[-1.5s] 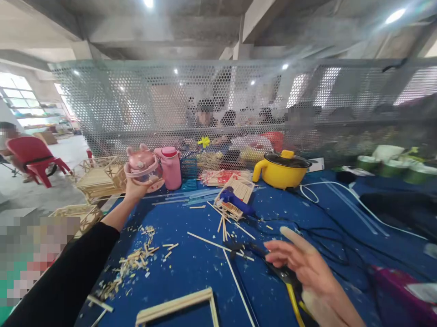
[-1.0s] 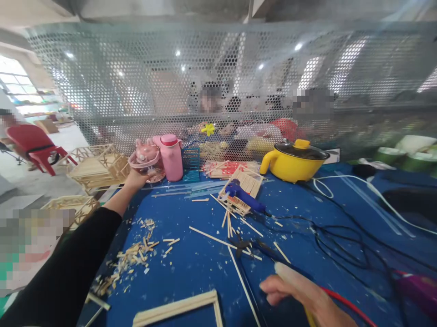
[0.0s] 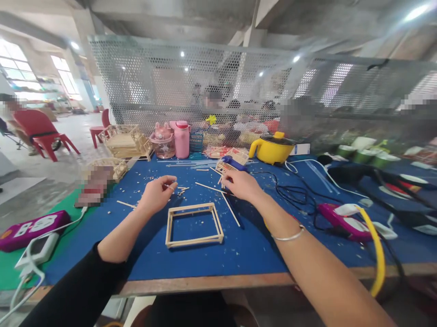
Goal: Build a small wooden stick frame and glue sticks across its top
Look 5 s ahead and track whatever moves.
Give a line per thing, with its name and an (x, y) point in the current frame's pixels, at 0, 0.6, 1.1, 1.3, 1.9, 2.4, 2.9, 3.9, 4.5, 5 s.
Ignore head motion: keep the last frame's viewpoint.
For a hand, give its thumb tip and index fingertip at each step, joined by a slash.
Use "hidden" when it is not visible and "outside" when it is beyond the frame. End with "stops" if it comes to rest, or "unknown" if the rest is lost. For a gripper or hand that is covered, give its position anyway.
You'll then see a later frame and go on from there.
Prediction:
thin wooden stick: (231, 210) (231, 210) (228, 216) (224, 208) (211, 184) (204, 182) (191, 204) (192, 208) stops
left hand: (178, 184)/(177, 181) (179, 186)/(180, 180) (176, 182)/(175, 170) (178, 183)/(178, 171) (193, 193)/(196, 190) (183, 183)/(180, 174) (170, 205)/(168, 203) (174, 211)/(168, 199) (176, 211)/(169, 200) (157, 213)/(154, 205)
right hand: (221, 186)/(223, 187) (223, 204)/(220, 204) (216, 207)/(218, 211) (221, 199)/(218, 200) (221, 177)/(222, 176) (222, 182)/(218, 177) (216, 201)/(208, 202) (215, 209)/(213, 209) (217, 199)/(217, 198) (214, 200)/(215, 197)

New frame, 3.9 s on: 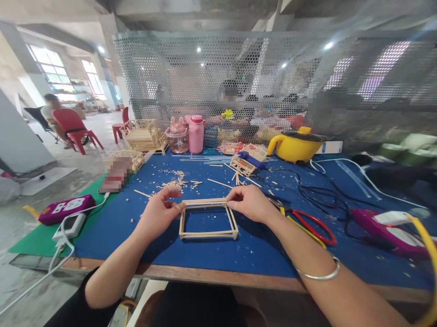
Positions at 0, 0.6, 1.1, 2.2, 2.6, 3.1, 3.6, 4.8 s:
rectangular wooden stick frame: (208, 219) (208, 219) (208, 219) (208, 219) (208, 219) (210, 214) (209, 212) (205, 206)
left hand: (188, 202)/(182, 192) (189, 203)/(183, 192) (171, 204)/(168, 196) (184, 209)/(175, 193) (187, 208)/(177, 194) (181, 209)/(170, 194) (180, 215)/(172, 192) (181, 211)/(165, 192)
right hand: (229, 204)/(227, 205) (232, 194)/(232, 193) (228, 195)/(230, 192) (226, 211)/(222, 193) (226, 204)/(223, 196) (226, 197)/(225, 199) (226, 196)/(225, 197) (218, 192)/(213, 201)

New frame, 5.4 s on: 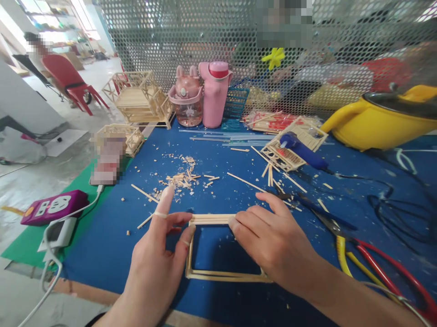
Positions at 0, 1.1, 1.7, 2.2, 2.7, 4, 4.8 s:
rectangular wooden stick frame: (227, 248) (232, 250) (227, 248) (228, 247) (242, 257) (240, 250) (237, 248)
thin wooden stick: (221, 222) (228, 224) (224, 221) (224, 222) (230, 228) (234, 225) (240, 222)
left hand: (189, 227)/(168, 189) (195, 225)/(181, 195) (192, 222)/(171, 188) (190, 224)/(183, 196) (191, 234)/(183, 205) (213, 217)/(209, 205) (229, 221)/(226, 225)
right hand: (245, 222)/(233, 230) (265, 224)/(257, 226) (253, 221)/(257, 227) (253, 223)/(261, 226) (259, 222)/(268, 225) (261, 228)/(274, 228) (289, 215)/(290, 212)

